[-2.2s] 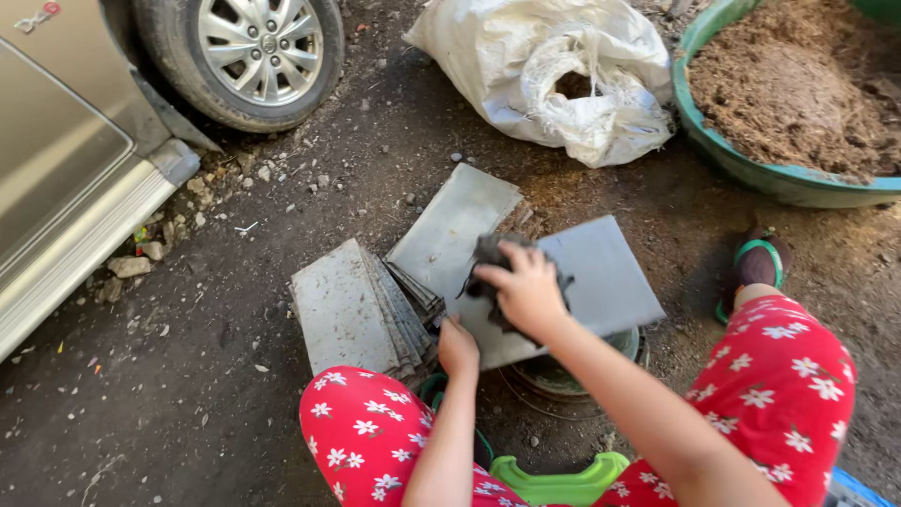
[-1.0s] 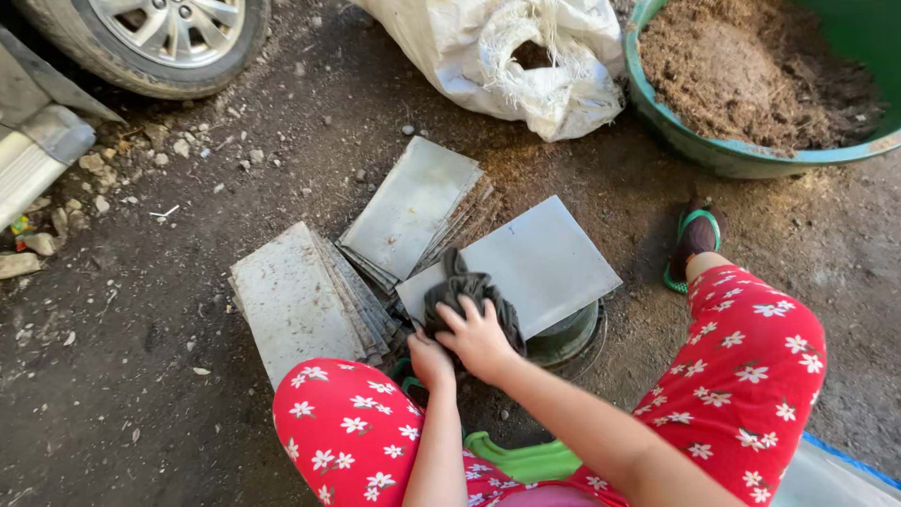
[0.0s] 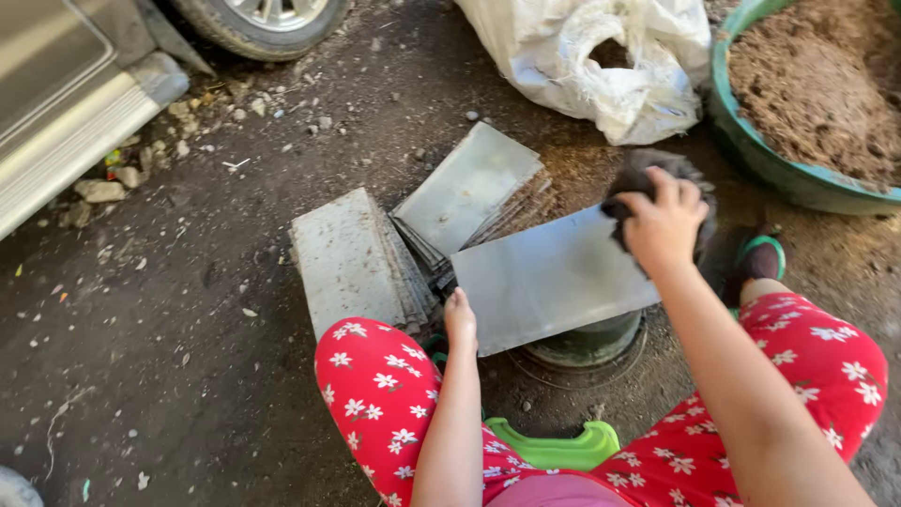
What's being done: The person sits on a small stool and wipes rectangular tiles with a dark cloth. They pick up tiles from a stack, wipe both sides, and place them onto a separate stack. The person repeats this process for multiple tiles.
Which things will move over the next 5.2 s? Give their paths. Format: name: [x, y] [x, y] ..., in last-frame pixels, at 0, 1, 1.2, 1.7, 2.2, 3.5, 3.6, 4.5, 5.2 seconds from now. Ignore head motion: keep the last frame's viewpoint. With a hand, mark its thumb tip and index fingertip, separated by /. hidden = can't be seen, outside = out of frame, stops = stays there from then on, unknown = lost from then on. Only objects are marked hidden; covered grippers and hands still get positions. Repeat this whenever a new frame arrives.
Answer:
dark cloth: [653, 197] [689, 226] [691, 184] [649, 175] [725, 209] [526, 283] [551, 269] [515, 275] [682, 214]
gray rectangular tile: [556, 279] [549, 254] [544, 230] [546, 248] [576, 216] [585, 269] [582, 277] [579, 286] [570, 289]
left hand: [458, 280]/[465, 287] [464, 271]/[469, 273] [461, 249]/[459, 245] [474, 272]/[472, 268] [472, 235]/[472, 227] [515, 318]/[510, 301] [513, 322]/[511, 311] [484, 301]/[487, 298] [479, 306]/[485, 305]
right hand: [633, 220]/[620, 204] [698, 203]/[692, 185] [707, 174]/[693, 143] [630, 185]/[616, 175] [767, 169]/[766, 153] [505, 313]/[497, 291] [533, 294]/[529, 270] [507, 297]/[489, 284] [665, 200]/[662, 190]

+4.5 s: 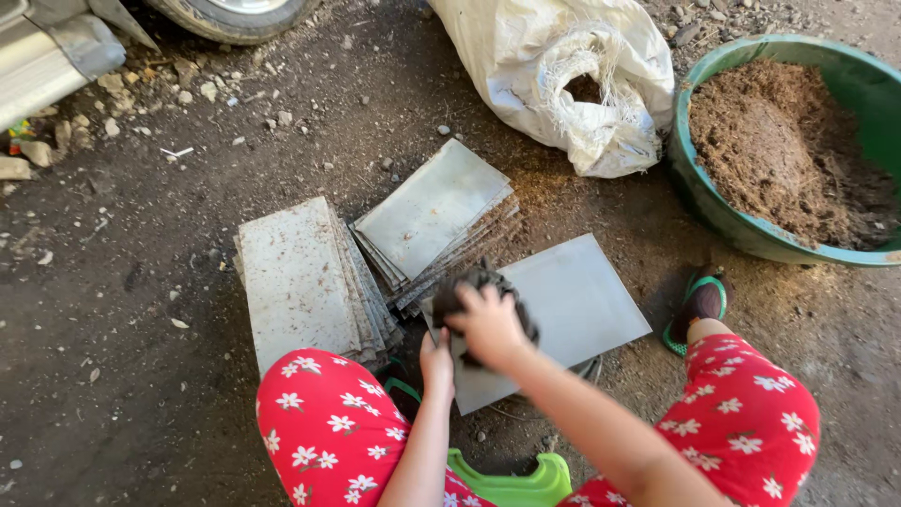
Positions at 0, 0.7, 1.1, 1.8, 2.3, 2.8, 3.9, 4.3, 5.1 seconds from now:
dark cloth: [479, 307] [639, 256] [685, 257] [709, 250] [627, 263] [525, 287] [528, 333] [677, 310] [637, 265]
gray rectangular tile: [538, 318] [529, 321] [541, 316] [516, 324] [524, 315] [539, 327] [519, 318] [516, 316] [506, 311]
left hand: [442, 328]/[445, 323] [437, 332]/[442, 331] [538, 447]/[534, 444] [552, 241]/[536, 206] [436, 290]/[426, 297] [437, 323]/[436, 334] [419, 331]/[420, 338] [418, 316]/[417, 325] [415, 301]/[416, 293]
right hand: [469, 330]/[451, 315] [625, 242]/[622, 232] [700, 238]/[698, 219] [718, 236]/[716, 206] [625, 256]/[615, 234] [504, 300]/[494, 285] [501, 365]/[490, 348] [666, 296]/[665, 274] [614, 264]/[601, 252]

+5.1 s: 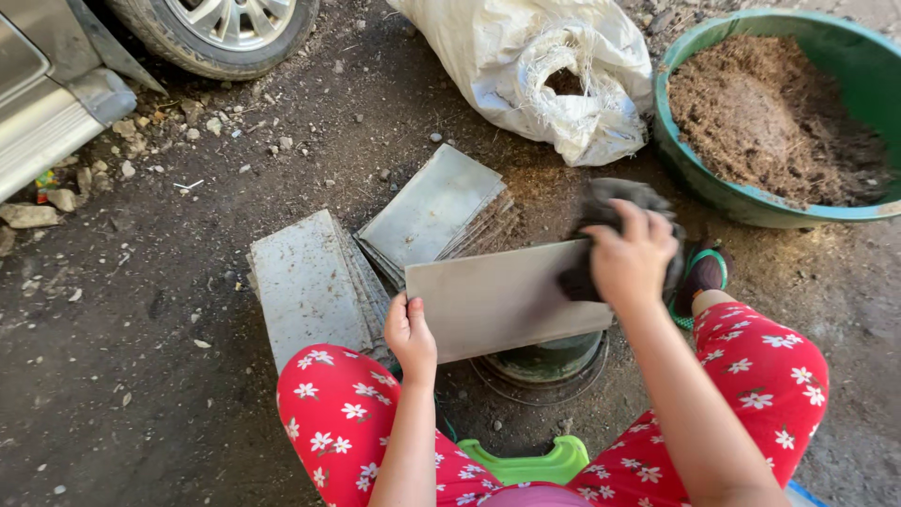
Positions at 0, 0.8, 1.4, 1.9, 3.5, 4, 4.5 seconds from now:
dark cloth: [619, 237] [593, 269] [505, 323] [548, 318] [548, 318] [548, 318] [547, 311]
gray rectangular tile: [507, 300] [486, 205] [463, 198] [505, 205] outside hidden hidden
left hand: [418, 296]/[418, 289] [397, 299]/[404, 290] [415, 299]/[414, 293] [426, 298]/[432, 290] [397, 292]/[401, 280] [373, 222]/[373, 215] [417, 270]/[405, 273]
right hand: [601, 241]/[587, 230] [613, 247]/[610, 227] [512, 316]/[518, 287] [554, 279]/[557, 258] outside [579, 298]/[577, 269] [533, 309]/[529, 294]

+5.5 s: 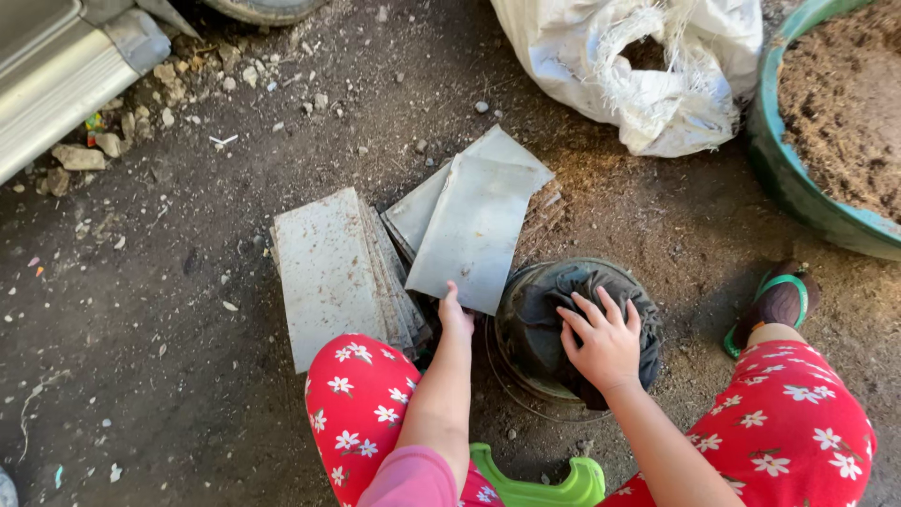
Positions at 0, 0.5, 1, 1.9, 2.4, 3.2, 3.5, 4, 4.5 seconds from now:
dark cloth: [584, 331] [578, 325] [580, 326] [744, 288] [666, 257] [488, 98] [469, 58] [450, 95] [473, 171]
gray rectangular tile: [473, 232] [398, 123] [428, 184] [529, 277] [559, 308] [553, 319] stops
left hand: [444, 270]/[449, 270] [360, 180]/[357, 173] [385, 190]/[383, 195] [438, 299]/[450, 295] [487, 316]/[463, 306] [387, 178]/[391, 165] [389, 175]/[394, 161] [479, 205]/[395, 136] [377, 171]/[398, 154]
right hand: [567, 325]/[564, 309] [562, 321]/[560, 306] [563, 317]/[561, 301] [773, 282]/[773, 248] [688, 225]/[683, 196] outside outside outside [611, 82]/[641, 62]

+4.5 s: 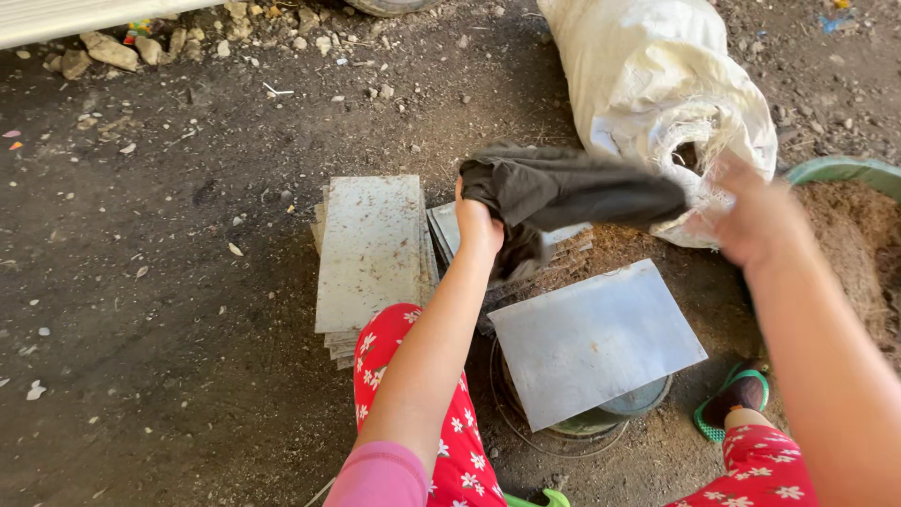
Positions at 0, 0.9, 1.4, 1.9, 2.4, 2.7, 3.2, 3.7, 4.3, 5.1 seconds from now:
dark cloth: [556, 197] [640, 232] [561, 279] [590, 316] [549, 328] [551, 325] [684, 303] [573, 289] [657, 279] [696, 326]
gray rectangular tile: [595, 341] [595, 341] [595, 341] [595, 341] [569, 333] [573, 339] [567, 343] [574, 347] [573, 344] [618, 371]
left hand: [473, 168]/[493, 160] [558, 230]/[576, 257] [571, 258]/[564, 245] [588, 285]/[584, 268] [488, 348]/[495, 346] [491, 354]/[497, 353] [484, 360]/[488, 362] [472, 335]/[469, 334] [485, 342]/[485, 343] [529, 408]/[516, 408]
right hand: [716, 165]/[732, 159] [669, 239]/[688, 223] [562, 334]/[627, 285] [580, 335]/[626, 288] [520, 360]/[520, 323] [535, 361]/[523, 334] [667, 321]/[666, 295] [567, 314]/[548, 294] [650, 287]/[635, 268] [695, 342]/[691, 311]

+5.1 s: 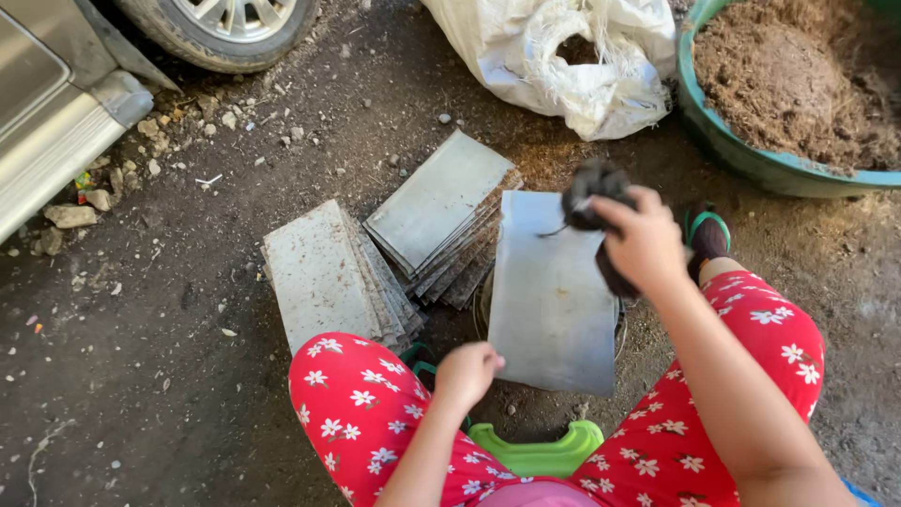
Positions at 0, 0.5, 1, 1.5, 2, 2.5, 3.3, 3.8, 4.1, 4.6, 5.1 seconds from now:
dark cloth: [605, 218] [674, 192] [663, 192] [510, 263] [547, 248] [679, 175] [581, 255] [675, 191] [523, 223] [543, 220] [661, 165]
gray rectangular tile: [555, 293] [541, 296] [532, 289] [531, 305] [547, 298] [547, 294] [530, 290] [527, 283] [529, 285] [534, 281] [536, 275]
left hand: [505, 359]/[496, 364] [581, 260]/[578, 210] [507, 240]/[457, 211] [444, 307]/[439, 315] [455, 319]/[455, 330] [453, 320]/[455, 332] [449, 312]/[451, 322] [440, 305]/[439, 314] [436, 292]/[440, 297] [456, 300]/[454, 310] [445, 274]/[450, 272]
right hand: [613, 233]/[593, 207] [677, 210]/[681, 168] [660, 210]/[662, 170] [513, 295]/[488, 275] [544, 269]/[523, 250] [657, 190]/[652, 166] [572, 289]/[562, 264] [650, 201]/[635, 180] [529, 262]/[506, 237] [535, 243]/[525, 217] [642, 174]/[635, 152]

